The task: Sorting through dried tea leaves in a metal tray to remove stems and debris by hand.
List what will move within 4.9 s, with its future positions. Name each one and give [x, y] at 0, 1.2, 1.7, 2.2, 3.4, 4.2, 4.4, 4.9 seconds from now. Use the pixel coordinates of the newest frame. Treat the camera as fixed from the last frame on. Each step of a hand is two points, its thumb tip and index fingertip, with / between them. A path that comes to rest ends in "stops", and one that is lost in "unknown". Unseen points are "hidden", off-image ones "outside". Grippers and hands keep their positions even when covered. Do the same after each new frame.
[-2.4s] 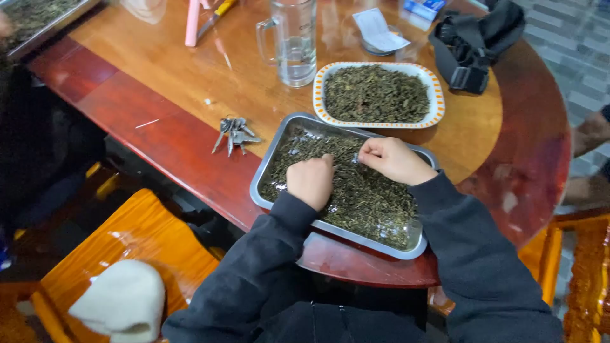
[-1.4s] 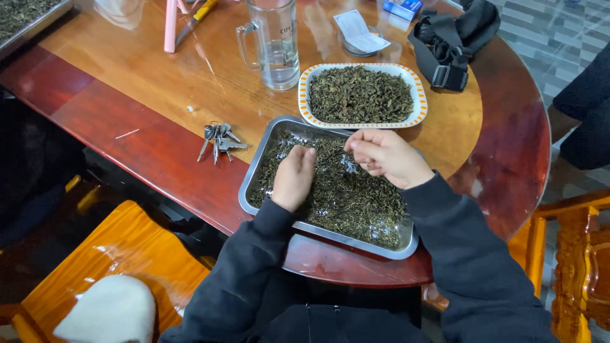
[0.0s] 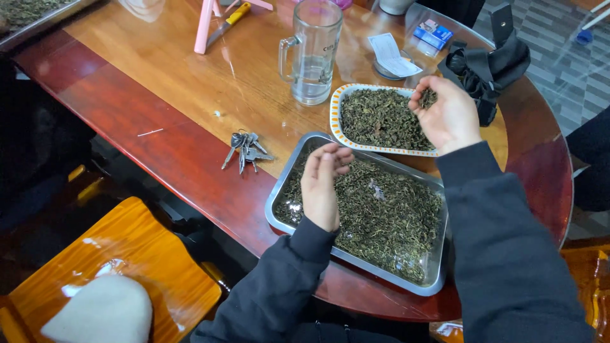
left hand: [325, 155]/[335, 145] [327, 166]/[334, 163] [338, 227]/[339, 217] [335, 200]/[335, 196] [339, 196]/[342, 196] [347, 186]/[350, 203] [350, 192]/[354, 198] [345, 192]/[350, 194]
right hand: [432, 78]/[426, 82] [369, 219]/[356, 209] [383, 199]/[376, 197] [369, 237]/[358, 234] [367, 211]/[370, 213] [400, 204]/[402, 203] [394, 218]/[394, 216] [396, 204]/[398, 205]

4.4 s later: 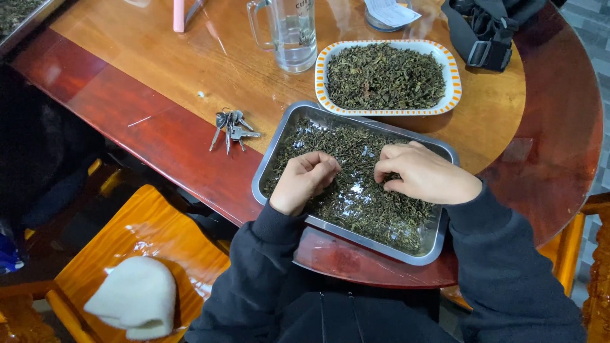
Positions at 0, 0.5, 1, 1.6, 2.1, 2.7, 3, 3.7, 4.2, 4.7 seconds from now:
left hand: [334, 162]/[339, 169] [329, 163]/[335, 165] [354, 183]/[354, 179] [348, 168]/[347, 167] [347, 167]/[347, 160] [346, 165]/[349, 160] [374, 183]/[379, 178] [364, 162]/[359, 158] [358, 160]/[363, 153] [384, 187]/[380, 186]
right hand: [384, 186]/[384, 183] [385, 170]/[387, 172] [380, 161]/[373, 151] [403, 150]/[398, 148] [378, 170]/[378, 167] [378, 171]/[382, 167] [396, 163]/[400, 162] [396, 183]/[398, 178] [399, 161]/[398, 160] [398, 184]/[400, 184]

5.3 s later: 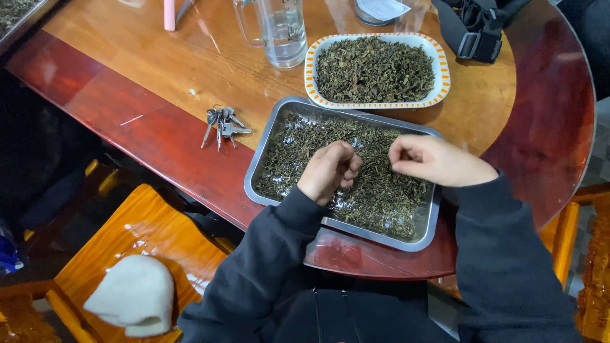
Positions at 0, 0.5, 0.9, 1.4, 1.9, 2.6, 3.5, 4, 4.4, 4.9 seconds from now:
left hand: [351, 150]/[351, 155] [370, 167]/[370, 163] [370, 182]/[368, 179] [358, 153]/[356, 152] [360, 164]/[369, 162] [360, 193]/[362, 189] [349, 153]/[349, 154] [336, 151]/[344, 148] [324, 149]/[326, 146] [324, 149]/[328, 142]
right hand: [392, 167]/[390, 166] [388, 178]/[390, 174] [392, 166]/[390, 163] [394, 189]/[392, 190] [394, 205]/[396, 200] [407, 178]/[402, 172] [382, 193]/[382, 191] [360, 190]/[362, 190] [397, 159]/[390, 152] [406, 153]/[390, 154]

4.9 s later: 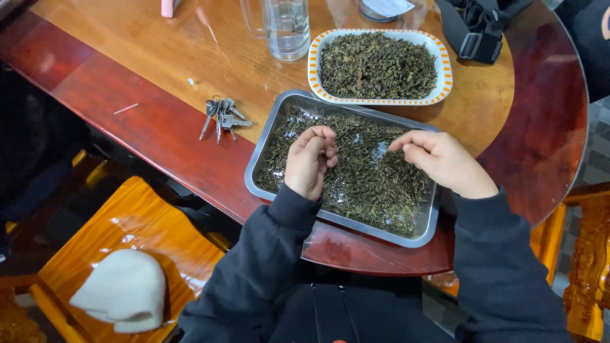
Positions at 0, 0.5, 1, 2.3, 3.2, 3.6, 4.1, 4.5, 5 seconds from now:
left hand: [327, 143]/[332, 136] [352, 147]/[354, 143] [363, 189]/[363, 182] [340, 161]/[347, 154] [352, 193]/[354, 188] [353, 198]/[351, 195] [343, 158]/[344, 161] [332, 161]/[339, 159] [346, 182]/[343, 177]
right hand: [409, 149]/[392, 150] [392, 176]/[387, 171] [392, 168]/[391, 165] [409, 162]/[406, 160] [397, 157]/[399, 153] [408, 144]/[397, 143] [366, 190]/[366, 188] [373, 183]/[375, 181] [392, 153]/[388, 151]

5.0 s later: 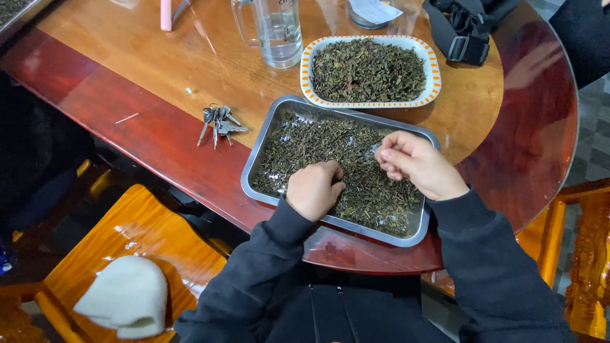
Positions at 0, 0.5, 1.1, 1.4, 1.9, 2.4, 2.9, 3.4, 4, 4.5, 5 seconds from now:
left hand: [340, 184]/[338, 179] [341, 185]/[339, 178] [348, 191]/[347, 183] [327, 164]/[326, 147] [354, 189]/[356, 183] [351, 186]/[347, 182] [327, 145]/[322, 151] [352, 189]/[351, 186] [351, 186]/[345, 185] [347, 179]/[345, 181] [324, 153]/[326, 154]
right hand: [384, 155]/[379, 153] [384, 149]/[380, 150] [383, 146]/[376, 147] [378, 155]/[372, 155] [381, 167]/[377, 170] [379, 170]/[376, 169] [362, 189]/[363, 186] [382, 147]/[379, 149] [401, 132]/[396, 130] [362, 146]/[361, 144] [369, 139]/[371, 139]

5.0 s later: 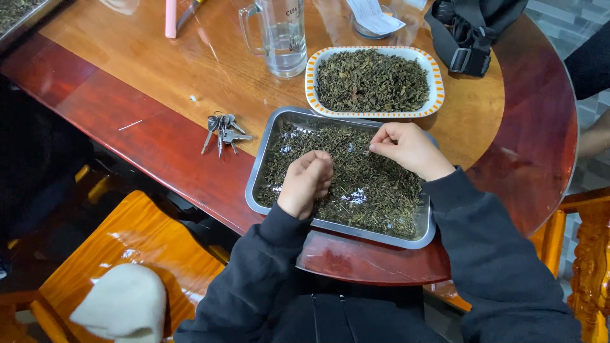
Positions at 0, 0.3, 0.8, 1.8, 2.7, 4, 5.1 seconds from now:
left hand: [329, 162]/[330, 163] [326, 158]/[324, 160] [314, 151]/[327, 156] [326, 166]/[322, 155] [308, 145]/[311, 137] [322, 183]/[320, 179] [266, 136]/[280, 147]
right hand: [373, 148]/[375, 149] [375, 148]/[375, 151] [373, 149]/[382, 159] [381, 138]/[375, 140] [373, 140]/[371, 144] [348, 175]/[342, 175] [362, 156]/[356, 155]

